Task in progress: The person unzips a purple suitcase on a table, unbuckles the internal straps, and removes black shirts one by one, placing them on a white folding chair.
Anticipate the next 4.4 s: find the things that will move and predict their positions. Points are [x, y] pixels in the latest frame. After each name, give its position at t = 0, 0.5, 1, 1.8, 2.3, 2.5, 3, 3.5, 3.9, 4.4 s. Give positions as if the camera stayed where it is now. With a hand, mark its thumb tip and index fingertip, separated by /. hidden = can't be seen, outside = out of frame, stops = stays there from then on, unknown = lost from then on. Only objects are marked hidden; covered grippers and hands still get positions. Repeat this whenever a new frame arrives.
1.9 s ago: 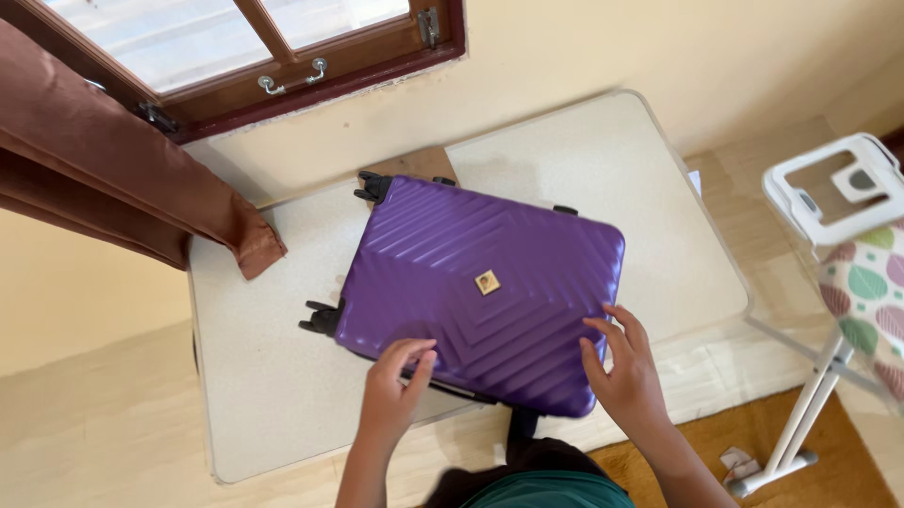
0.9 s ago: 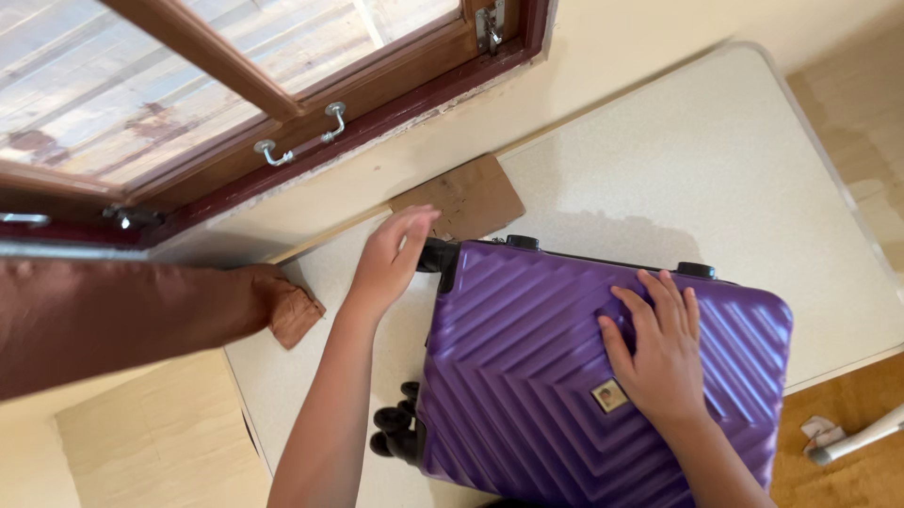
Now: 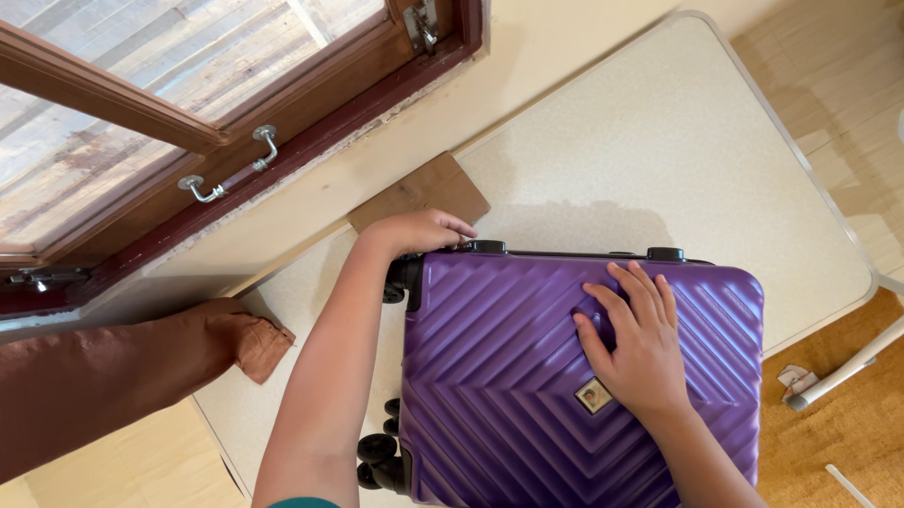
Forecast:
purple hard-shell suitcase: [582, 387] [582, 387] [582, 387] [581, 371] [601, 382] [613, 374] [620, 362] [596, 374] [567, 398] [556, 429]
left hand: [460, 243]/[477, 238] [459, 238]/[460, 237] [416, 237]/[421, 237] [400, 344]/[406, 337] [411, 388]/[419, 390] [426, 397]/[425, 389] [494, 422]/[490, 416] [523, 430]/[515, 413] [547, 451]/[543, 428] [577, 471]/[572, 446]
right hand: [578, 318]/[590, 285] [579, 311]/[591, 278] [580, 303]/[592, 273] [585, 288]/[598, 260] [606, 286]/[624, 257] [620, 278]/[635, 251] [630, 257]/[639, 238] [627, 339]/[627, 304] outside/[672, 479] outside/[690, 484]

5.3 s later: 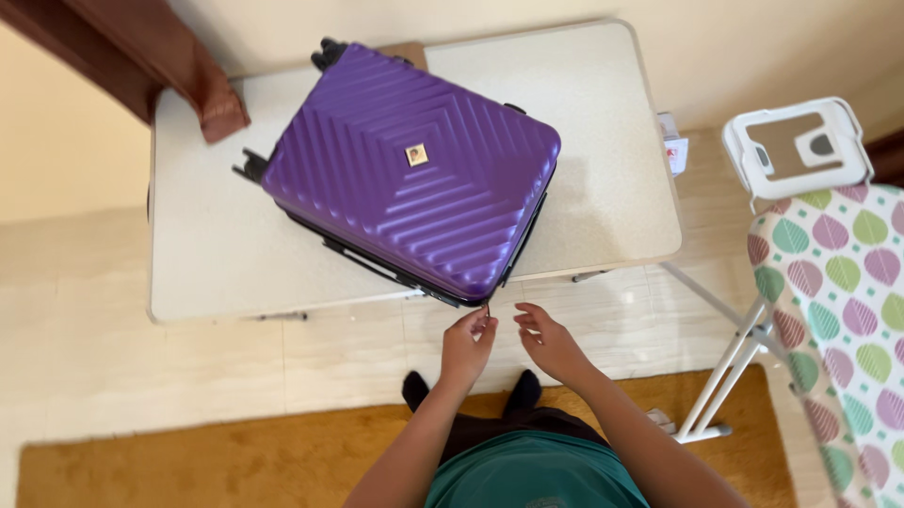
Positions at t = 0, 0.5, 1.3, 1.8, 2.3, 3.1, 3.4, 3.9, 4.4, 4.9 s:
purple hard-shell suitcase: [412, 169] [458, 170] [480, 185] [426, 201] [385, 186] [462, 159] [473, 164] [485, 142] [467, 139] [461, 139]
left hand: [495, 321]/[487, 307] [547, 321]/[540, 299] [584, 296]/[567, 243] [518, 317]/[504, 259] [477, 240]/[436, 214] [551, 208]/[518, 178] [568, 208]/[534, 178] [553, 205]/[539, 185] [500, 257]/[448, 244] [490, 269]/[450, 262]
right hand: [522, 332]/[518, 306] [551, 319]/[537, 299] [571, 316]/[570, 310] [542, 300]/[542, 298] [545, 220]/[547, 219] [571, 135]/[567, 128] [589, 154]/[582, 142] [619, 309]/[614, 300] [593, 349]/[616, 358] [592, 357]/[610, 361]

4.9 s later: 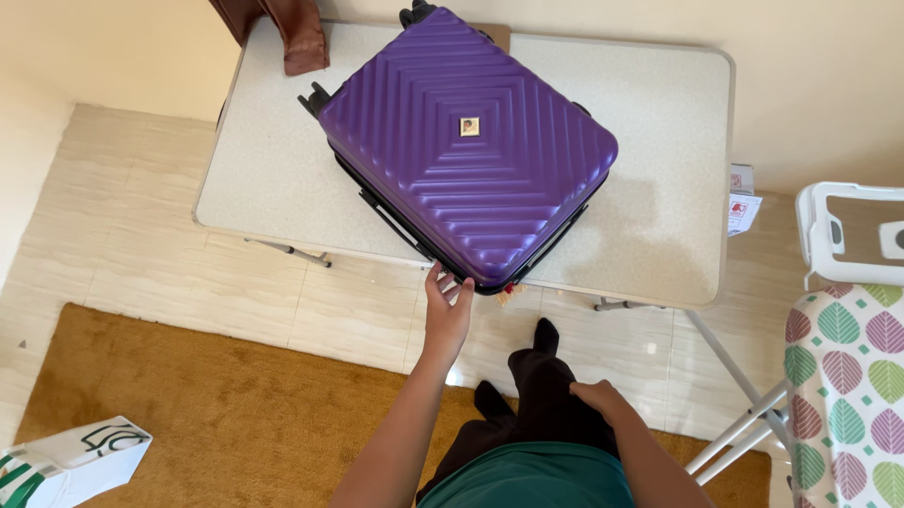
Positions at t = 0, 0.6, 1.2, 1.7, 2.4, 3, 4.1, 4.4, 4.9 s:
purple hard-shell suitcase: [468, 147] [478, 151] [457, 175] [447, 196] [429, 213] [402, 229] [408, 230] [428, 228] [449, 215]
left hand: [470, 280]/[436, 265] [463, 275]/[447, 271] [440, 290]/[445, 297] [438, 295]/[436, 288] [408, 324]/[420, 303] [408, 351]/[370, 328] [269, 294]/[255, 273] [265, 281]/[256, 261] [269, 270]/[262, 242]
right hand: [566, 389]/[586, 397] [567, 373]/[620, 370] [581, 297]/[592, 264] [504, 332]/[507, 268] [471, 357]/[470, 320] [416, 363]/[408, 320] [548, 285]/[625, 255] [617, 314]/[660, 303] [616, 321]/[610, 315]

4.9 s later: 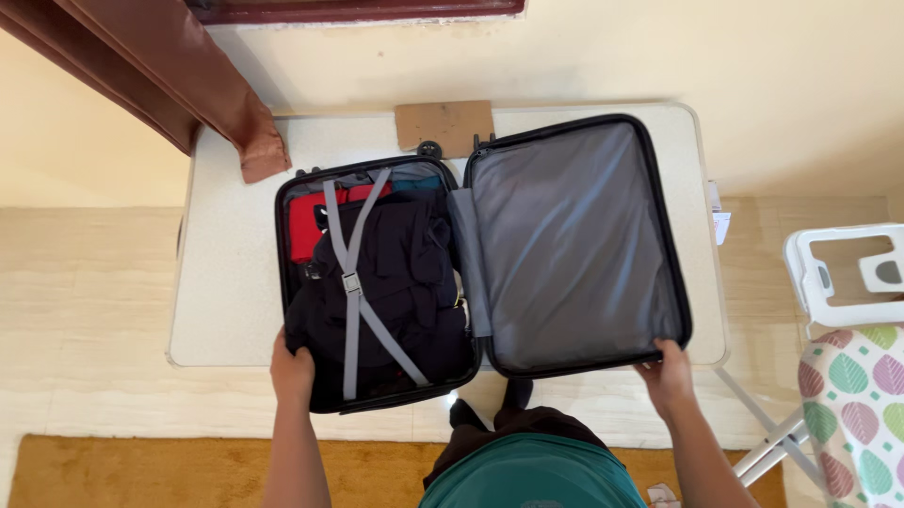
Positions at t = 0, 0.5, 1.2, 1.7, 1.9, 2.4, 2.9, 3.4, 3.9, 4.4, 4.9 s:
purple hard-shell suitcase: [473, 262] [475, 270] [492, 269] [513, 244] [517, 244] [523, 250] [499, 279] stops
left hand: [299, 349]/[285, 322] [294, 345]/[280, 308] [296, 343]/[289, 305] [313, 323]/[301, 291] [314, 323]/[302, 291] [316, 329]/[305, 293] [369, 325]/[358, 302] [376, 326]/[359, 305] [362, 322]/[373, 317] [334, 302]/[347, 291] [338, 271]/[347, 278]
right hand: [656, 337]/[647, 331] [652, 354]/[645, 357] [670, 390]/[647, 384] [520, 402]/[535, 422] [513, 403]/[525, 420] [504, 394]/[555, 386] [445, 414]/[456, 407] [394, 360]/[393, 328] [378, 318]/[384, 303] [352, 283]/[355, 287] [355, 280]/[353, 289]

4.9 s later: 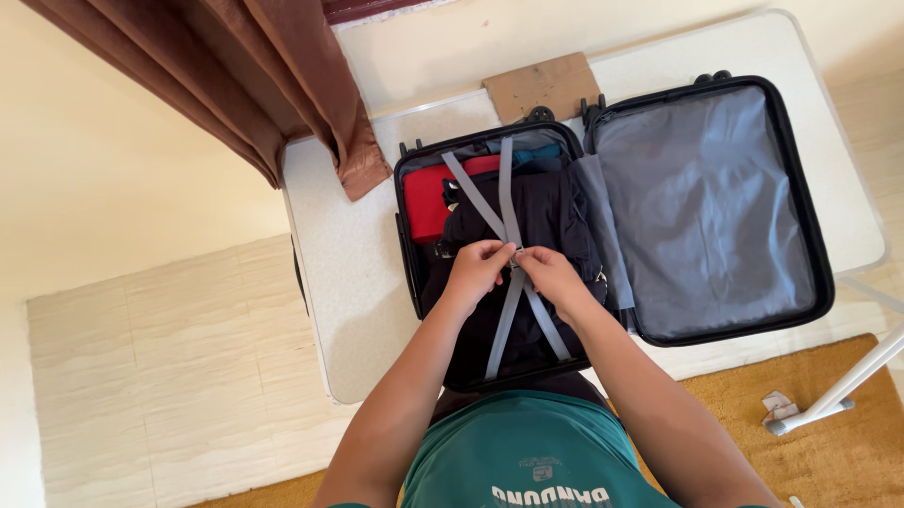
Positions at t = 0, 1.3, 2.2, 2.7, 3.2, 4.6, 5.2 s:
black shirt with yellow print: [523, 237] [523, 237] [523, 237] [523, 237] [523, 237] [588, 258] [579, 270]
left hand: [513, 245]/[515, 253] [485, 229]/[485, 233] [494, 197]/[493, 177] [446, 79]/[427, 56] [430, 131]/[434, 123] [470, 226]/[464, 197] [551, 288]/[554, 247]
right hand: [518, 255]/[511, 264] [542, 359]/[540, 355] [575, 384]/[576, 361] [545, 288]/[558, 253] [491, 260]/[533, 206] [821, 331]/[795, 312] [565, 335]/[656, 297]

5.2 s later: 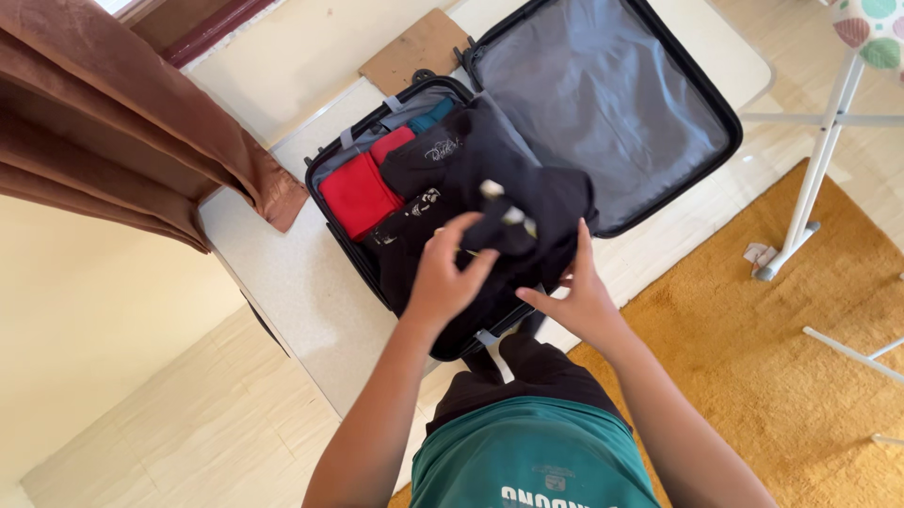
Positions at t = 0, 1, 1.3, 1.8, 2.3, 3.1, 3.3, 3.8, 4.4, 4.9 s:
black shirt with yellow print: [523, 226] outside outside outside outside outside outside hidden hidden hidden
left hand: [491, 251]/[475, 214] [733, 378]/[740, 347] outside outside outside outside outside outside outside outside
right hand: [527, 288]/[587, 217] [842, 461]/[842, 442] outside outside outside outside outside outside outside outside

